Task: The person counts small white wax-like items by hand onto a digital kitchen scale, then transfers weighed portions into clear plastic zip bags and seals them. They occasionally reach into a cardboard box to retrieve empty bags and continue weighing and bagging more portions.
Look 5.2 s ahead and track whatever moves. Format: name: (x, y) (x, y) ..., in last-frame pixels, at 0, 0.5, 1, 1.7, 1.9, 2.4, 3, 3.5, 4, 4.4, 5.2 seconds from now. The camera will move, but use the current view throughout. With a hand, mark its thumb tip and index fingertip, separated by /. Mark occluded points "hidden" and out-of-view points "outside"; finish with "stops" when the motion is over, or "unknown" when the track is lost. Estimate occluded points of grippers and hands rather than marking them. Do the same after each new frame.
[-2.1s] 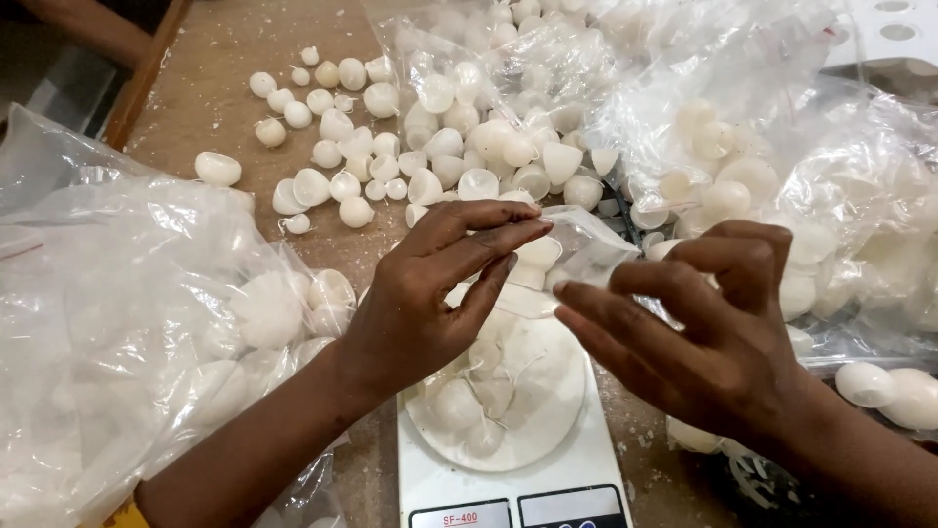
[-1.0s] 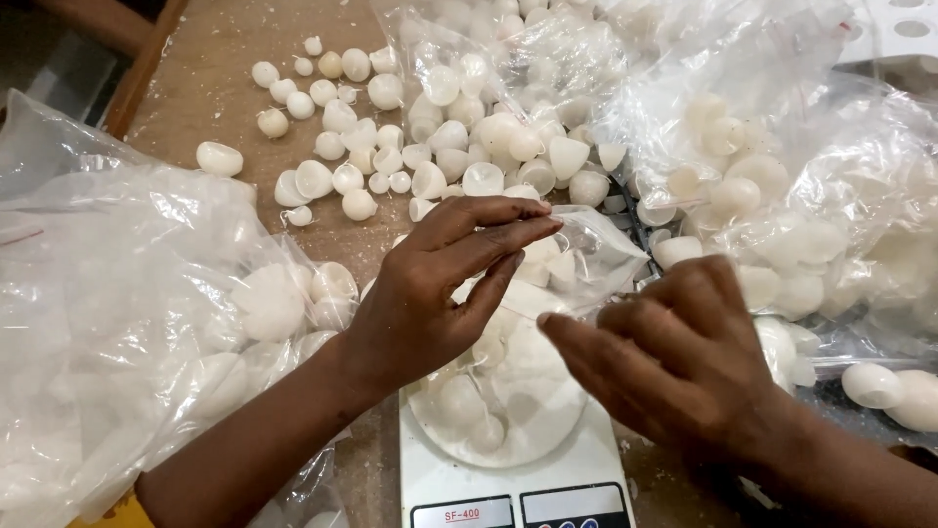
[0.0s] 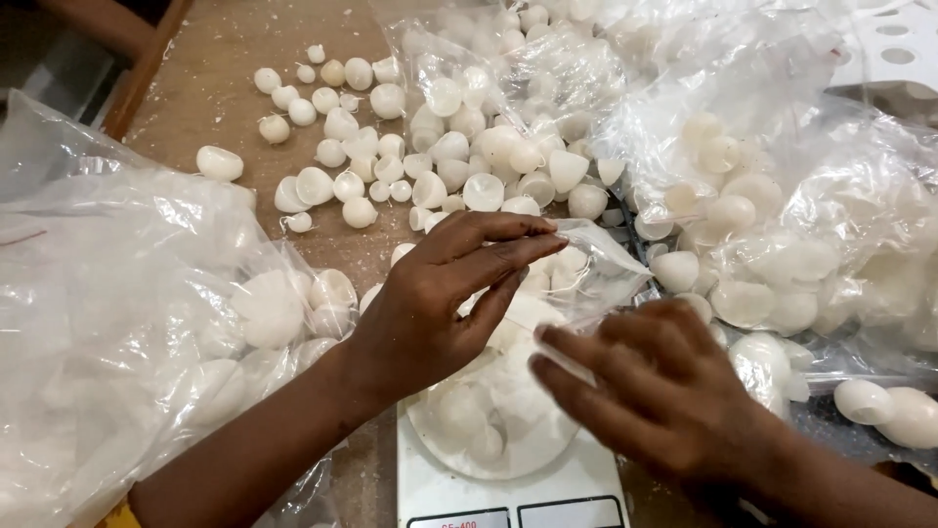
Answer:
rounded white wax cup: (459, 411) (459, 411) (459, 411) hidden hidden hidden (561, 282) hidden hidden hidden hidden
right hand: (558, 383)/(555, 352) (553, 409)/(499, 347) (561, 352)/(569, 328) (517, 490)/(483, 446) (530, 491)/(505, 446) (590, 344)/(566, 301) (584, 344)/(573, 304) (486, 489)/(438, 413) (487, 496)/(438, 436) (487, 514)/(432, 441) (514, 449)/(479, 393)

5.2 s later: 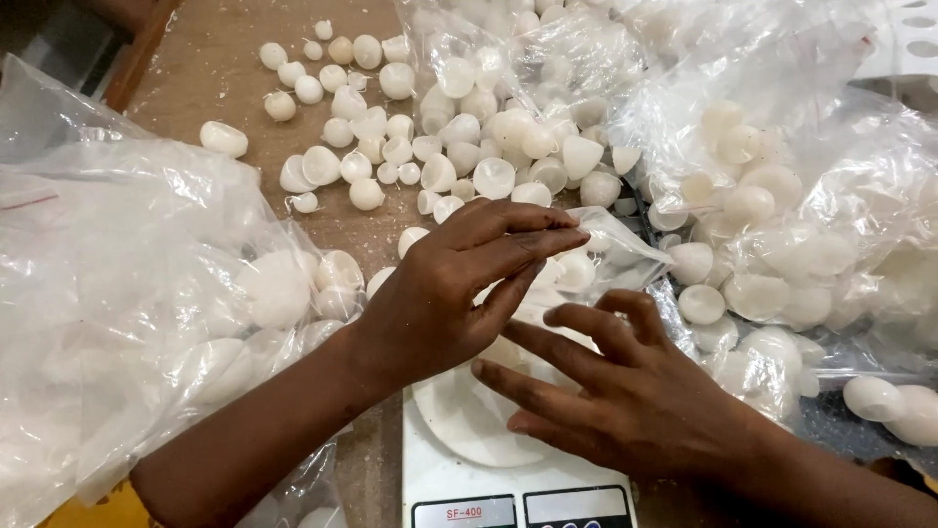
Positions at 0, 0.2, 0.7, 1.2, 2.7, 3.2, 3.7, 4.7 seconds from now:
clear zip bag of wax pieces: (595, 264) (596, 264) (593, 261) (567, 251) (573, 255) (574, 257) (583, 253) (553, 310)
left hand: (543, 271)/(584, 235) (543, 271)/(583, 235) (545, 270)/(582, 234) (514, 288)/(546, 193) (508, 247)/(557, 192) (522, 253)/(566, 207) (533, 297)/(524, 271) (523, 243)/(509, 170)
right hand: (520, 434)/(486, 377) (517, 448)/(491, 389) (552, 359)/(577, 322) (536, 439)/(514, 407) (625, 303)/(641, 273) (618, 300)/(621, 270) (639, 292)/(646, 247) (714, 252)/(753, 220)

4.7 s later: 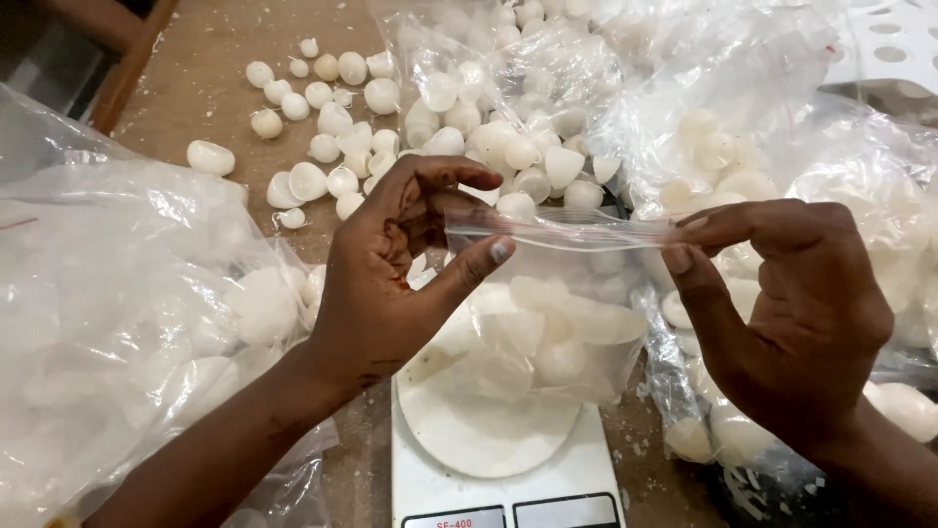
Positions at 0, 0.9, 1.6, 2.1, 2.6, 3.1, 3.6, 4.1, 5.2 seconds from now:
clear zip bag of wax pieces: (539, 315) (534, 258) (79, 453) (103, 452) (78, 325) stops
empty clear zip bag: hidden hidden hidden hidden hidden hidden outside outside (500, 239)
left hand: (501, 250)/(484, 179) (415, 271)/(403, 205) outside outside outside outside outside outside (412, 244)/(413, 241)
right hand: (685, 253)/(720, 222) (603, 213)/(598, 194) (100, 314)/(76, 280) (94, 363)/outside outside outside outside (157, 502)/(136, 427) (608, 256)/(604, 248)

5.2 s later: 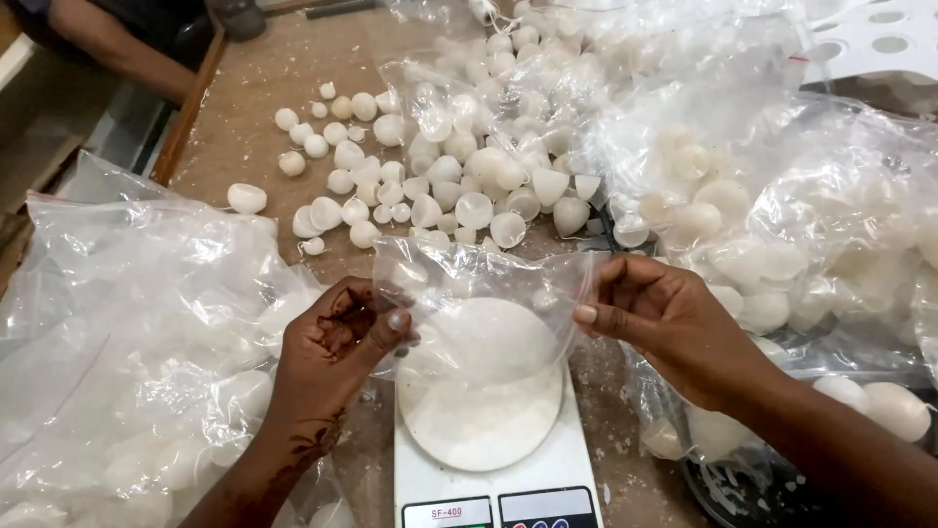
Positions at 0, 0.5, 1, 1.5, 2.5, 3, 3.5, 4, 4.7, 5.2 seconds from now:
empty clear zip bag: (484, 305) (502, 294) (502, 292) (510, 281) (484, 311) (504, 290) (519, 296) (470, 315) (352, 333) (362, 383)
left hand: (398, 316)/(405, 307) (412, 334)/(399, 277) (400, 326)/(386, 299) (396, 330)/(384, 312) (378, 325)/(369, 274) (378, 320)/(370, 291) (481, 466)/(389, 304) (560, 464)/(676, 325) (405, 389)/(313, 198) (410, 398)/(354, 264)
right hand: (589, 319)/(588, 308) (606, 296)/(599, 292) (595, 332)/(601, 302) (623, 298)/(616, 290) (646, 308)/(555, 260) (675, 288)/(579, 230) (688, 318)/(562, 262) (722, 290)/(544, 291) (595, 301)/(589, 266) (556, 362)/(549, 333)

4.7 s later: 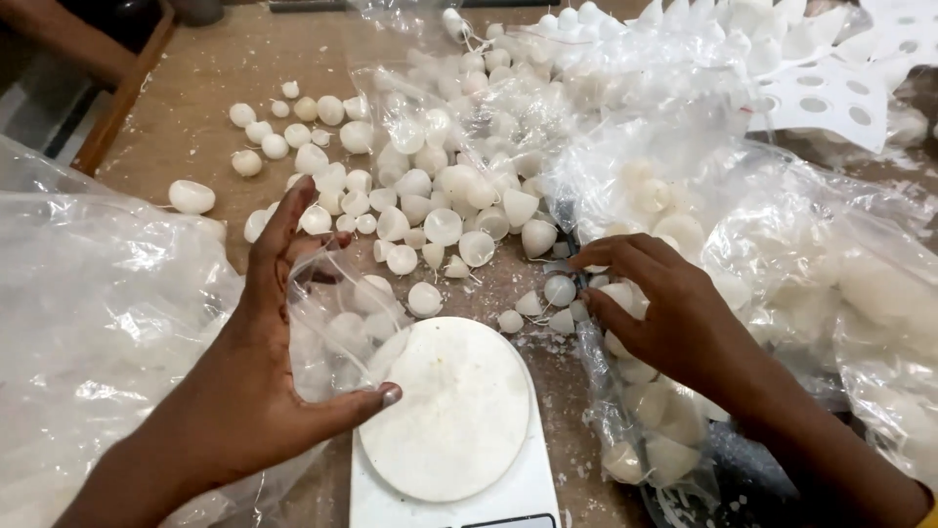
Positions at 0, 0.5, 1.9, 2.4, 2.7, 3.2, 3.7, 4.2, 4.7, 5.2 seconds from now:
empty clear zip bag: (340, 334) (341, 389) (325, 362) (342, 360) (342, 360) (346, 358) stops
small white wax cup: (510, 320) (510, 320) hidden hidden hidden (484, 318) stops
small white wax cup: (529, 304) (529, 304) hidden hidden (529, 262) (524, 292) (518, 325) (519, 347) stops
medium white wax cup: (558, 290) (558, 290) (558, 290) (558, 290) (558, 290) (558, 290) (558, 290) (558, 290) (557, 306) (539, 262)
small white wax cup: (561, 321) (561, 321) (561, 321) (561, 321) (561, 321) (561, 321) (561, 321) (561, 321) (554, 303) (547, 284)
left hand: (395, 394)/(299, 186) (394, 404)/(331, 261) (371, 364)/(286, 225) (386, 371)/(314, 238) (384, 372)/(313, 238) (384, 373)/(314, 241) (385, 373)/(313, 239) (384, 380)/(316, 241) stops
right hand: (581, 303)/(575, 269) (539, 364)/(529, 336) (529, 297)/(502, 270) (522, 294)/(503, 269) (522, 278)/(512, 253) (507, 342)/(477, 322) (535, 341)/(487, 296) (557, 298)/(540, 272) (562, 331)/(544, 295) (545, 307)/(538, 268)

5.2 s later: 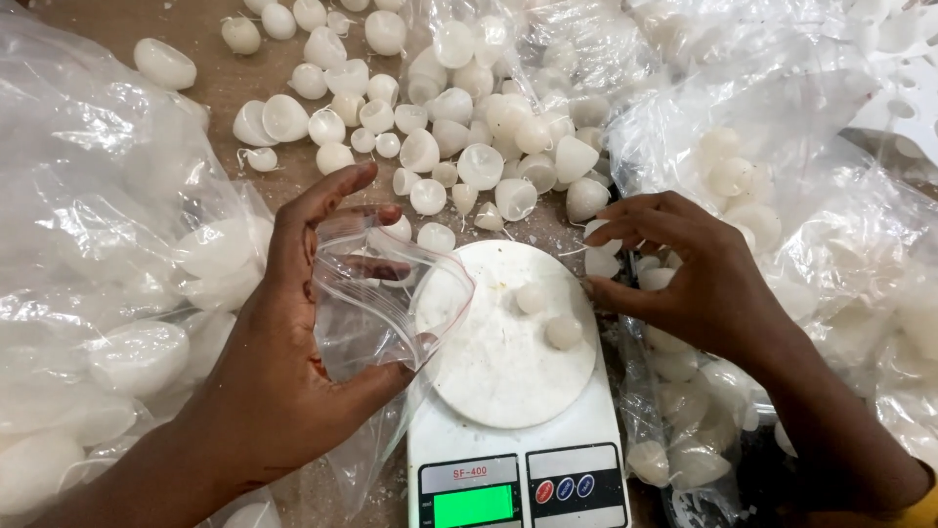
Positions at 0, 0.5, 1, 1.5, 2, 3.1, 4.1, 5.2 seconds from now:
medium white wax cup: (602, 238) (505, 339) (500, 346) stops
small white wax cup: (601, 264) (527, 377) (543, 379) stops
small white wax cup: hidden hidden hidden (612, 295) (578, 298) (492, 269) stops
large off-white wax cup: (586, 199) (586, 199) (586, 199) (586, 199) (586, 199) (586, 217) (540, 299) (518, 304)
right hand: (598, 291)/(597, 244) (530, 411)/(510, 369) (557, 416)/(540, 367) (607, 324)/(605, 288) (584, 321)/(588, 292) (592, 256)/(590, 198) (561, 322)/(557, 274) (600, 238)/(585, 186)

